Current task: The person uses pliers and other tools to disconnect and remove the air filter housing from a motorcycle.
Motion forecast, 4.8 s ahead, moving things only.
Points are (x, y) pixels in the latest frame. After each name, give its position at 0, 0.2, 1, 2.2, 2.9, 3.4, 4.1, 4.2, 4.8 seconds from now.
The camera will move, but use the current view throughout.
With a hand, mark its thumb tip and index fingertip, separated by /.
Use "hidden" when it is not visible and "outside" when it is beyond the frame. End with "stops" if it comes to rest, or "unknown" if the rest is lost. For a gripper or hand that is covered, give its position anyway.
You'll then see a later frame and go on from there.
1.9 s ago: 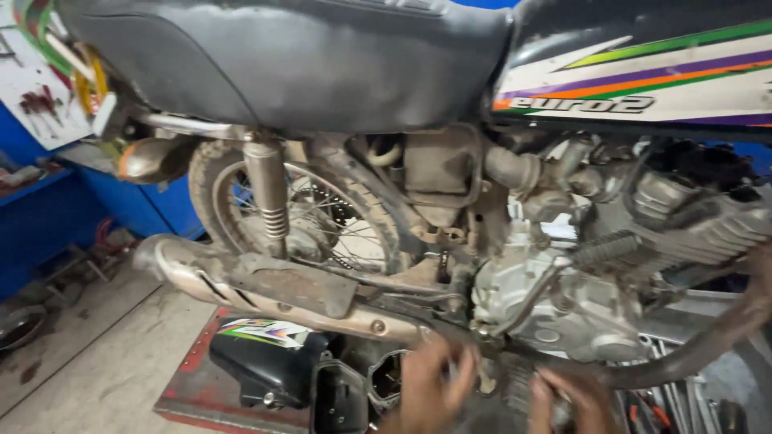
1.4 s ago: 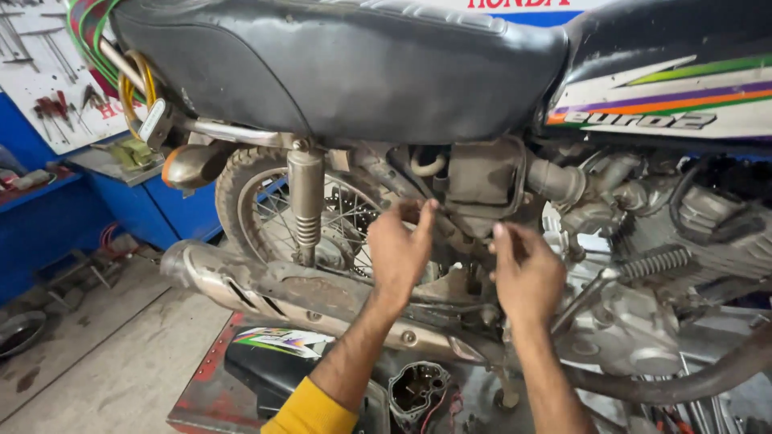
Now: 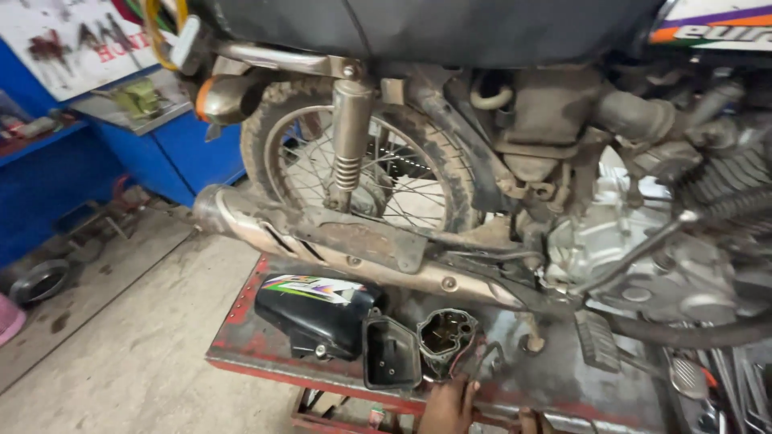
left hand: (477, 383)/(472, 383) (505, 374)/(500, 382) (507, 282)/(507, 283) (513, 132)/(477, 134) (522, 128)/(489, 145) (526, 125)/(497, 146) (519, 107)/(492, 100) (520, 109)/(496, 103) (513, 106)/(488, 106)

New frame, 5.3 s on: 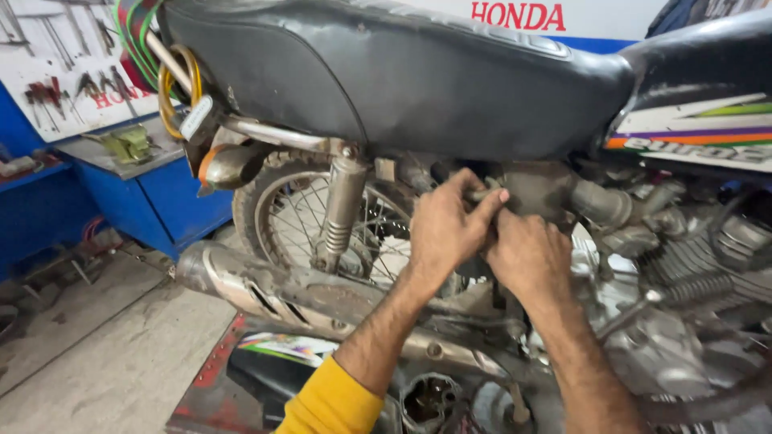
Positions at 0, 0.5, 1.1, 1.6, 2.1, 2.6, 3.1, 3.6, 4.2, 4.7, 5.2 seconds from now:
dusty air filter housing with curved hose: (533, 192) (539, 196) (537, 191) (535, 200) (501, 303) outside outside outside outside outside (512, 429)
left hand: (502, 194)/(486, 194) (501, 209)/(487, 206) (493, 203)/(473, 205) (499, 206)/(479, 210) (455, 291)/(451, 289) outside outside outside outside outside (380, 414)/(382, 427)
right hand: (498, 235)/(499, 235) (494, 243)/(492, 236) (502, 242)/(492, 228) (487, 250)/(484, 233) (463, 373)/(474, 377) outside (475, 428)/outside (449, 433)/(465, 422) (440, 423)/(463, 422) (453, 421)/(468, 420) (513, 407)/(530, 415)

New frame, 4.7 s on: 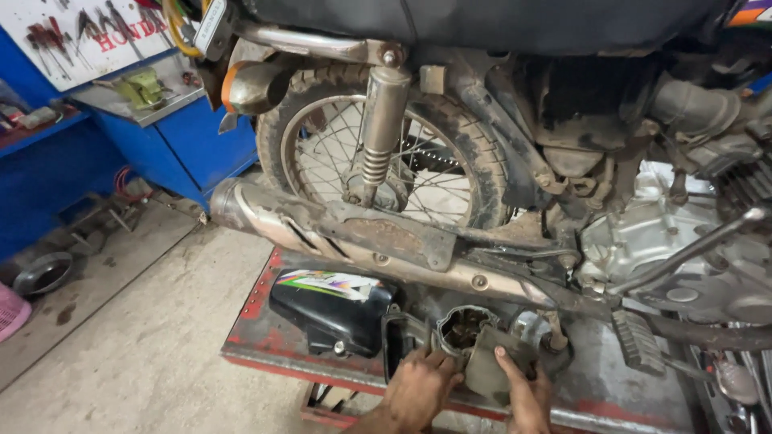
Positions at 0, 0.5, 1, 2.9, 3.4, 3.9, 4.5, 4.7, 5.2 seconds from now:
dusty air filter housing with curved hose: (498, 365) (553, 352) (461, 312) (421, 296) stops
left hand: (462, 376)/(452, 370) (423, 340)/(425, 351) (416, 325)/(417, 311) (689, 419)/(683, 410) (619, 389)/(614, 382) (567, 368)/(574, 358) (616, 371)/(628, 339) (596, 356)/(606, 309) (707, 360)/(694, 313)
right hand: (499, 346)/(511, 345) (559, 333)/(575, 340) (467, 295)/(503, 294) (679, 403)/(676, 406) unknown

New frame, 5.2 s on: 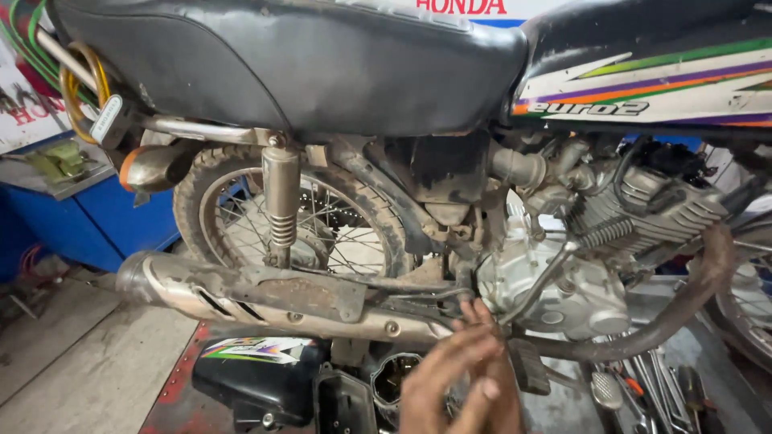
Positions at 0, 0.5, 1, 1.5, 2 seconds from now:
left hand: (497, 381)/(499, 342) (478, 322)/(480, 302) (490, 341)/(490, 323) (461, 378)/(465, 365) outside
right hand: (478, 336)/(477, 305) (548, 353)/(509, 318) (548, 361)/(533, 354) (526, 406)/(511, 405) outside

